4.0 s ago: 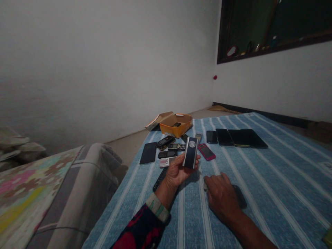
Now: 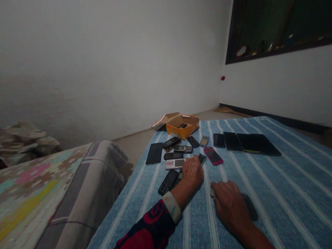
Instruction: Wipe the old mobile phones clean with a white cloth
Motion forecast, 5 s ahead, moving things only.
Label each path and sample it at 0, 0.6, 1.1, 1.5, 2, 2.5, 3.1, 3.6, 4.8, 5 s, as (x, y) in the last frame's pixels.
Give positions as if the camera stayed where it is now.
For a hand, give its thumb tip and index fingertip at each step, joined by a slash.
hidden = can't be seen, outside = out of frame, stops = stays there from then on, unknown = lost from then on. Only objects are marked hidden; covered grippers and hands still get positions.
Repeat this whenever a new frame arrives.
black keypad phone: (171, 142) (171, 142) (171, 142) (171, 142) (174, 142) (174, 141) (178, 144) (180, 146) (178, 146) (176, 146)
left hand: (198, 167)/(197, 161) (194, 147)/(192, 145) (176, 139)/(173, 136) (169, 143)/(166, 141) (175, 149)/(169, 144) (168, 146)/(177, 140) (176, 151)/(174, 147) (182, 154)/(176, 151) (183, 153)/(179, 154) (175, 147)/(181, 154)

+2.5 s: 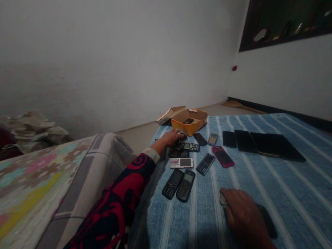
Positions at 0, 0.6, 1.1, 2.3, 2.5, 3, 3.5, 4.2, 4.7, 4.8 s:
black keypad phone: (179, 138) (184, 142) (187, 145) (185, 146) (184, 146) (181, 144) (179, 145) (170, 144) (176, 143) (181, 146)
left hand: (173, 142)/(183, 135) (181, 148)/(179, 143) (188, 152)/(182, 149) (189, 152)/(185, 152) (182, 145)/(188, 153) (176, 143)/(185, 149) (174, 143)/(183, 150) (166, 141)/(176, 148) (173, 143)/(178, 150) (180, 150)/(178, 153)

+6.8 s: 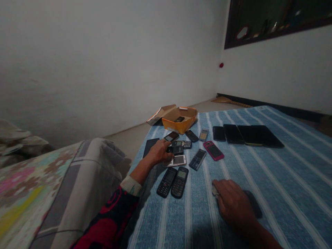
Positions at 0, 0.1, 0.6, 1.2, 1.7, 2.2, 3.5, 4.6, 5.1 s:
silver and black keypad phone: (198, 159) (198, 159) (200, 157) (199, 152) (198, 153) (197, 155) stops
black touchscreen smartphone: (253, 204) (253, 204) (253, 204) (253, 204) (253, 204) (253, 204) (228, 203) (220, 198) (215, 192)
white cloth: (215, 191) (215, 191) (214, 190) (215, 190) (214, 190) (214, 190) (230, 194) (221, 195) (215, 190)
left hand: (171, 155)/(172, 147) (176, 154)/(175, 150) (197, 168)/(194, 160) (194, 163)/(193, 149) (195, 162)/(191, 149) (194, 164)/(191, 151) (229, 217)/(222, 199) (224, 211)/(217, 195) (217, 201)/(212, 188)
right hand: (221, 194)/(212, 185) (222, 194)/(212, 185) (220, 192)/(212, 185) (221, 193)/(212, 185) (221, 192)/(212, 185) (221, 192)/(212, 186) (236, 197)/(226, 189) (232, 204)/(219, 191) (226, 193)/(214, 183)

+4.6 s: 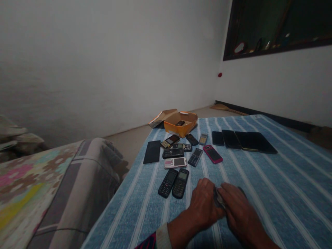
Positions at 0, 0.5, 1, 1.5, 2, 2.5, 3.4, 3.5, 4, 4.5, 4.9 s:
black touchscreen smartphone: (219, 199) (215, 192) (220, 189) (223, 187) (223, 184) (221, 186) (218, 189) (218, 189) (219, 190) (223, 187) (224, 187)
white cloth: (220, 196) (214, 191) (227, 182) (233, 181) (232, 179) (226, 184) (218, 186) (220, 185) (222, 185) (236, 183) (240, 185)
left hand: (223, 211)/(216, 196) (217, 202)/(212, 190) (215, 202)/(213, 187) (214, 197)/(217, 182) (213, 195)/(216, 175) (212, 191)/(221, 183) (214, 186)/(220, 187) (214, 186)/(220, 186) (215, 188)/(221, 188) (213, 188)/(220, 184) (212, 186)/(219, 183)
right hand: (230, 205)/(218, 192) (225, 195)/(214, 184) (234, 187)/(223, 177) (237, 182)/(227, 174) (238, 182)/(228, 173) (232, 186)/(222, 179) (224, 189)/(215, 184) (226, 188)/(217, 183) (228, 186)/(220, 183) (240, 183)/(230, 178) (242, 182)/(234, 174)

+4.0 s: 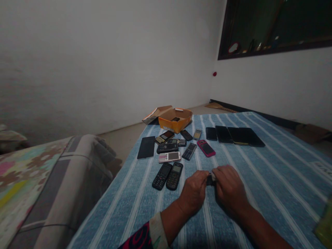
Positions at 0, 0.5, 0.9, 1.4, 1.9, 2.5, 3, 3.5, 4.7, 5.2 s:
black touchscreen smartphone: (211, 180) (214, 178) (215, 178) (215, 177) (214, 179) (217, 177) (215, 182) (219, 181) (214, 170) (212, 171)
white cloth: (213, 176) (226, 174) (230, 175) (228, 172) (220, 175) (231, 171) (220, 176) (225, 177) (223, 172) (220, 172)
left hand: (206, 179)/(213, 179) (204, 179)/(211, 175) (204, 178)/(211, 174) (205, 179)/(212, 176) (208, 180)/(214, 179) (207, 179)/(213, 176) (214, 181)/(219, 181) (217, 180)/(221, 182) (211, 176)/(215, 172) (209, 166)/(212, 173)
right hand: (219, 177)/(211, 175) (230, 173)/(221, 169) (232, 172)/(224, 166) (231, 172)/(224, 165) (225, 176)/(217, 174) (232, 168)/(227, 162) (226, 179)/(216, 171) (230, 178)/(219, 171) (225, 171)/(218, 164) (224, 174)/(215, 163)

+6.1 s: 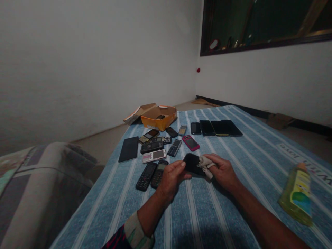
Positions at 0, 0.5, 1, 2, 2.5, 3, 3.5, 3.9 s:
black touchscreen smartphone: (193, 164) (191, 170) (191, 173) (189, 173) (190, 171) (192, 168) stops
white cloth: (206, 166) (201, 169) (197, 167) (196, 171) (200, 166) (206, 162) (208, 167) (209, 162)
left hand: (187, 162)/(191, 165) (187, 162)/(188, 172) (187, 162)/(186, 174) (185, 161)/(184, 174) (184, 161)/(184, 173) (184, 159)/(185, 167) (185, 160)/(186, 169) (186, 160)/(189, 166)
right hand: (207, 165)/(200, 159) (208, 171)/(196, 165) (204, 169)/(194, 164) (200, 173)/(193, 161) (205, 168)/(197, 158) (204, 159)/(200, 154) (206, 161)/(202, 159) (209, 160)/(206, 154)

